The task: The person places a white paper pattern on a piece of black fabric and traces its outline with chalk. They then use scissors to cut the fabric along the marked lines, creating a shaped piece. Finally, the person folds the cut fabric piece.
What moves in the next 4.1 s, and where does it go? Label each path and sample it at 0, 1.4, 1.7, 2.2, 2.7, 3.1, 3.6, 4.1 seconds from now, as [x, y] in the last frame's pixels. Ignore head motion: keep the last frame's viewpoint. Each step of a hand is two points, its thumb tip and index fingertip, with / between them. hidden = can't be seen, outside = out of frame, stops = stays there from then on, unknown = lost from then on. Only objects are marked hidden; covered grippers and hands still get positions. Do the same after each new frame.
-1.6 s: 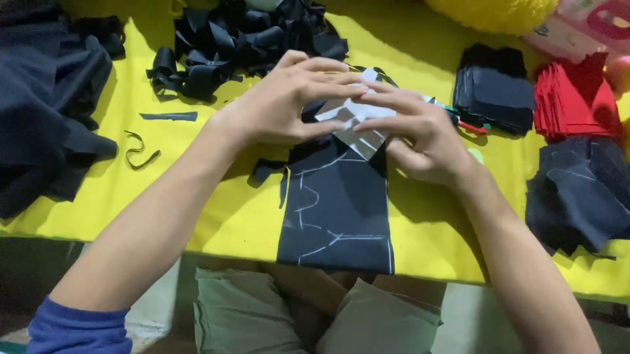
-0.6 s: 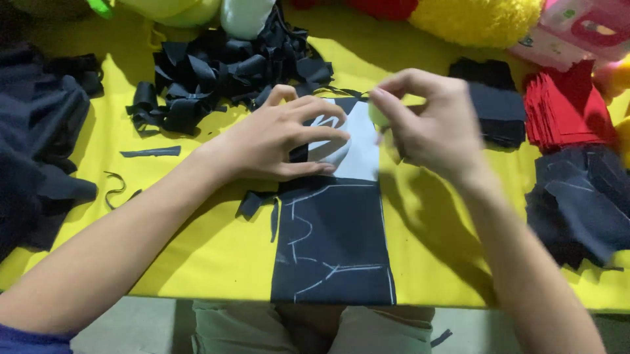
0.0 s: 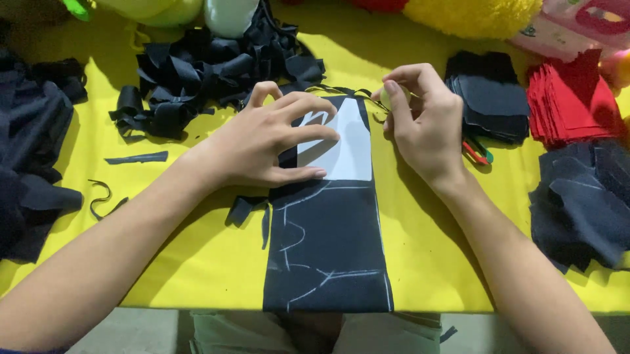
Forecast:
round light green chalk: [390, 98] [389, 92] [389, 102] [377, 110] [376, 149] [378, 155] [372, 164] [370, 166]
left hand: [323, 171]/[332, 141] [324, 168]/[349, 130] [328, 167]/[347, 126] [326, 166]/[351, 135] [321, 167]/[350, 140] [325, 167]/[351, 145] [327, 165]/[351, 147] [326, 165]/[354, 153]
right hand: [386, 86]/[387, 83] [379, 96]/[395, 53] [379, 102]/[383, 96] [380, 103]/[377, 102] [374, 141]/[376, 134] [371, 150]/[375, 129] [366, 157]/[370, 138] [365, 155]/[371, 140]

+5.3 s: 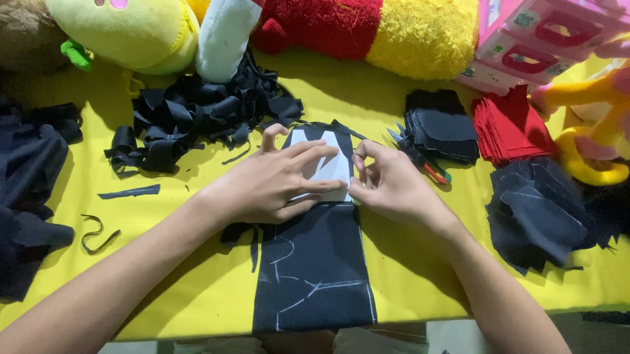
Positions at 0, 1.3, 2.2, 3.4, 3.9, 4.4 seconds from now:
round light green chalk: [355, 195] [347, 133] [342, 139] [353, 161] [360, 188] [334, 124]
right hand: [350, 184]/[355, 171] [351, 133]/[347, 118] [340, 140]/[340, 124] [351, 158]/[352, 148] [360, 187]/[356, 178] [337, 124]/[331, 114]

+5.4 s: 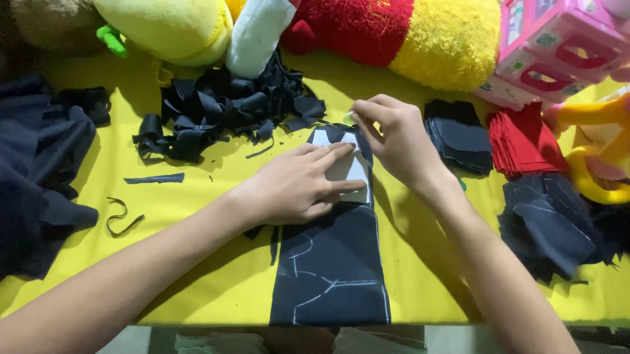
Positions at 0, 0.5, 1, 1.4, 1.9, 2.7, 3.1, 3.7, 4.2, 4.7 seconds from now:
round light green chalk: [349, 118] [348, 134] [342, 136] [338, 137] [332, 139] [326, 117] [324, 126] [323, 126] [321, 125] [314, 119]
right hand: [356, 117]/[350, 110] [355, 125]/[345, 118] [360, 132]/[348, 131] [344, 142]/[336, 143] [336, 133]/[329, 134] [332, 111]/[332, 106] [330, 121]/[332, 118] [331, 122]/[323, 118] [327, 120]/[319, 115] [320, 118]/[312, 111]

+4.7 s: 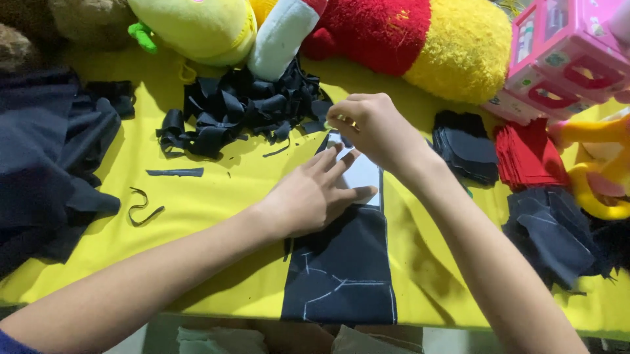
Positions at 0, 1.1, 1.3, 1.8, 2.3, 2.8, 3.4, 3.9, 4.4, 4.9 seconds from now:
white paper pattern: [356, 175] [354, 177] [352, 174] [353, 173] [354, 170] [352, 171] [355, 163] [357, 168] [349, 161] [346, 162]
round light green chalk: [330, 124] hidden hidden [376, 195] [369, 204] [357, 203] [322, 198] [388, 192] hidden hidden
left hand: [347, 198]/[369, 190] [336, 205]/[373, 186] [346, 206]/[378, 186] [335, 183]/[368, 186] [341, 179]/[363, 181] [341, 180]/[358, 177] [340, 178]/[353, 172] [339, 176]/[357, 167] [345, 179]/[347, 181] [373, 203]/[367, 177]
right hand: [335, 123]/[328, 117] [307, 160]/[299, 161] [311, 136]/[295, 131] [394, 204]/[376, 188] [384, 209]/[368, 200] [374, 211]/[358, 203] [340, 203]/[322, 194] [393, 198]/[386, 185] [388, 197]/[372, 188] [392, 195]/[375, 183]

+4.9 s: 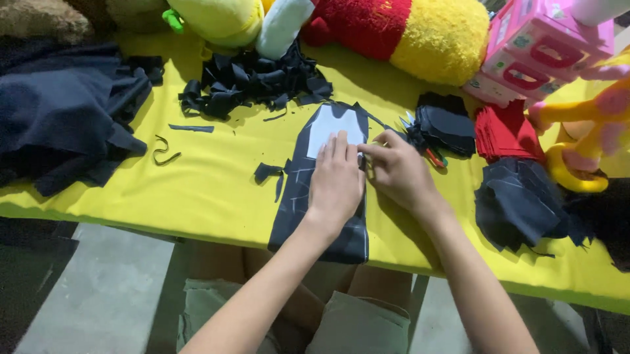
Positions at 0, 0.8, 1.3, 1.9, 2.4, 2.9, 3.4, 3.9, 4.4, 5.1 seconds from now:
white paper pattern: [334, 132] [329, 118] [322, 114] [331, 135] [329, 141] [326, 119] [332, 130] [377, 114] [451, 119] [445, 116]
round light green chalk: hidden [306, 153] [306, 150] hidden hidden hidden [376, 131] [376, 132] stops
left hand: [357, 167]/[353, 145] [358, 168]/[351, 170] [356, 168]/[351, 167] [359, 168]/[353, 156] [361, 169]/[356, 151] [357, 173]/[351, 164] [355, 166]/[347, 149] [360, 166]/[362, 154] [363, 179]/[360, 163] [367, 143]/[366, 129]
right hand: [373, 160]/[358, 149] [309, 148]/[304, 151] [311, 147]/[298, 148] [318, 112]/[305, 110] [322, 120]/[312, 129] [323, 135]/[309, 138] [365, 129]/[366, 120] [395, 110]/[409, 94] [474, 93]/[481, 84] [431, 118]/[440, 115]

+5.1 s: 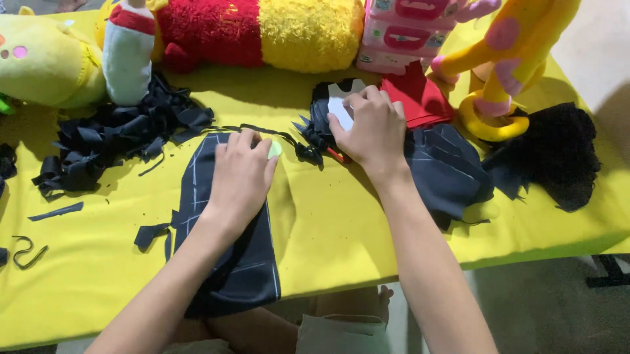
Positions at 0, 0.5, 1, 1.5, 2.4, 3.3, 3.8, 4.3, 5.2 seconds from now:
round light green chalk: [274, 149] [289, 135] [299, 156] [307, 176] [307, 176] [307, 176] [307, 176] [307, 176] hidden
bunch of chalk-marked black fabric cutouts: [446, 172] [446, 172] [446, 172] [418, 174] [424, 188] [397, 172] [405, 186] [394, 201] [325, 221]
left hand: [275, 158]/[270, 144] [280, 130]/[290, 134] [319, 180]/[321, 148] [405, 191]/[385, 183] [416, 201]/[407, 144] [391, 155]/[388, 147] [399, 181]/[401, 164] [386, 166]/[391, 160] [313, 222]/[323, 194]
right hand: [335, 113]/[346, 106] [331, 117]/[345, 109] [422, 151]/[426, 151] [418, 179]/[428, 157] [438, 206]/[423, 187] [414, 164]/[419, 126] [417, 187]/[437, 153] [413, 183]/[428, 158] [322, 215]/[315, 161]

